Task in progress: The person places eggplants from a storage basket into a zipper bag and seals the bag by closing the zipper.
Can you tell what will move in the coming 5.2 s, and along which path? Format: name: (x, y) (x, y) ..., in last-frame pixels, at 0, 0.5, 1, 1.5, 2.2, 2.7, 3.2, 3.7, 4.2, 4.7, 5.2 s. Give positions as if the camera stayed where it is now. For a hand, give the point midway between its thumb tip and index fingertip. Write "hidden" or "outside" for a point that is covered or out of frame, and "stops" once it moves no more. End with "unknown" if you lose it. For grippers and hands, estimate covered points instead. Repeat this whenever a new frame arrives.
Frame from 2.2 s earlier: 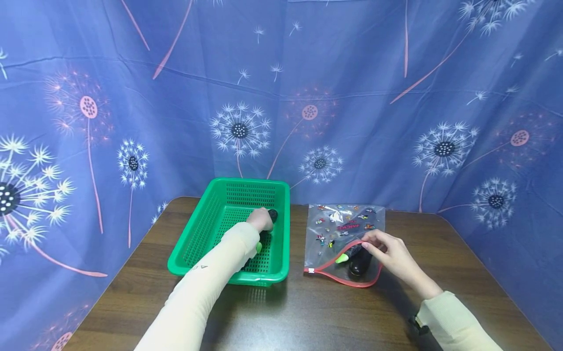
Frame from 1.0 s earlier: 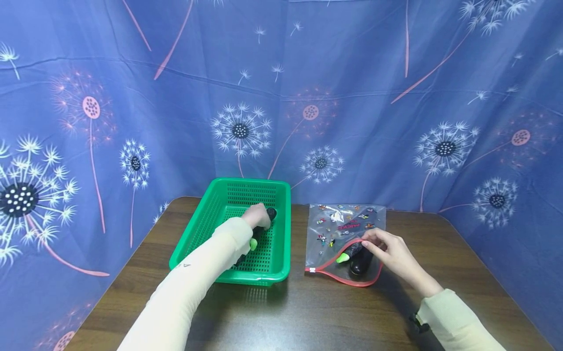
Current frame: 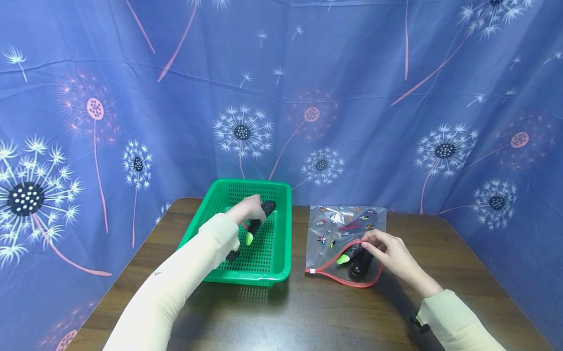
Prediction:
dark eggplant with green stem: (259, 219) (263, 221) (266, 221) (274, 225) (296, 234) (315, 248) (330, 256) (336, 262) (343, 265) (353, 265) (359, 263)
left hand: (268, 213) (274, 214) (278, 214) (285, 218) (309, 229) (329, 245) (341, 256) (347, 260) (353, 268) (357, 271) (362, 271)
right hand: (370, 245) (369, 243) (370, 242) (370, 241) (370, 240) (369, 238) (369, 236) stops

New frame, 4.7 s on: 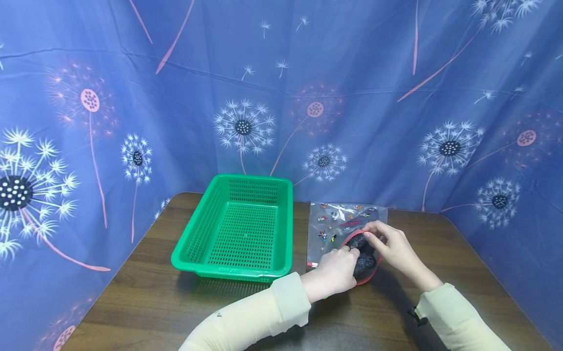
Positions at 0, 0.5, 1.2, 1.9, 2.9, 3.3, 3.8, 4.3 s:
dark eggplant with green stem: (357, 266) (364, 263) (367, 260) (365, 254) (361, 251) (356, 252) stops
left hand: (361, 272) (366, 272) (371, 272) (373, 266) (365, 270) (361, 279) (356, 289) (356, 290)

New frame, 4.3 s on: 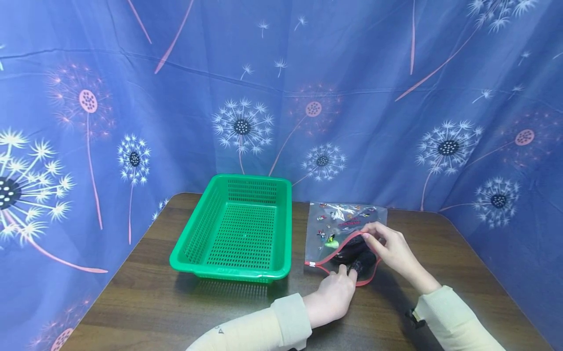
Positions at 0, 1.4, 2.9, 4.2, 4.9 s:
dark eggplant with green stem: (354, 254) (361, 253) (364, 248) (366, 249) (365, 258)
left hand: (355, 289) (365, 279) (371, 264) (368, 266) (346, 264)

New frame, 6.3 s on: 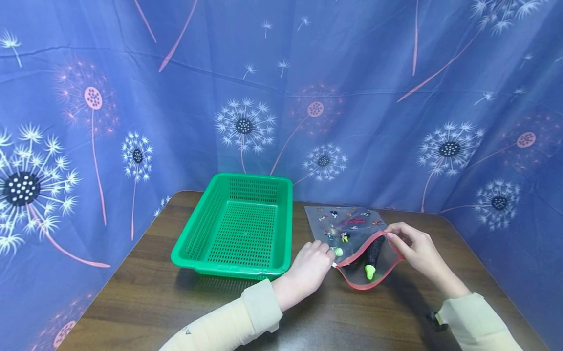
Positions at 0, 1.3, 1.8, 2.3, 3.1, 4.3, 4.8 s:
left hand: (333, 261) (320, 245) (317, 245) (318, 245) (319, 244) (315, 247) (329, 249)
right hand: (395, 237) (379, 275) (374, 266) (342, 250) (323, 246) (339, 257) (337, 255)

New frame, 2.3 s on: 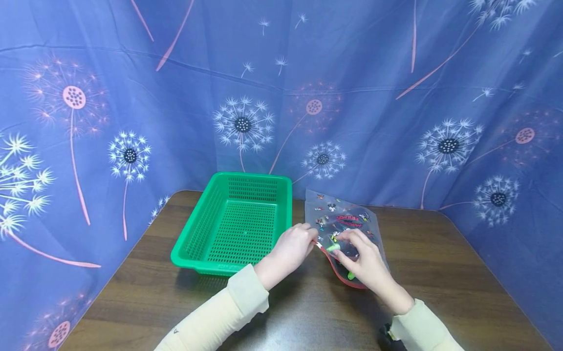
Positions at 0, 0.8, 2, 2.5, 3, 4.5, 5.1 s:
left hand: (319, 244) (319, 242) (315, 246) (330, 248) (328, 249) (327, 250) (353, 255)
right hand: (342, 248) (323, 244) (339, 256) (337, 253) (335, 253) (367, 258) (364, 256)

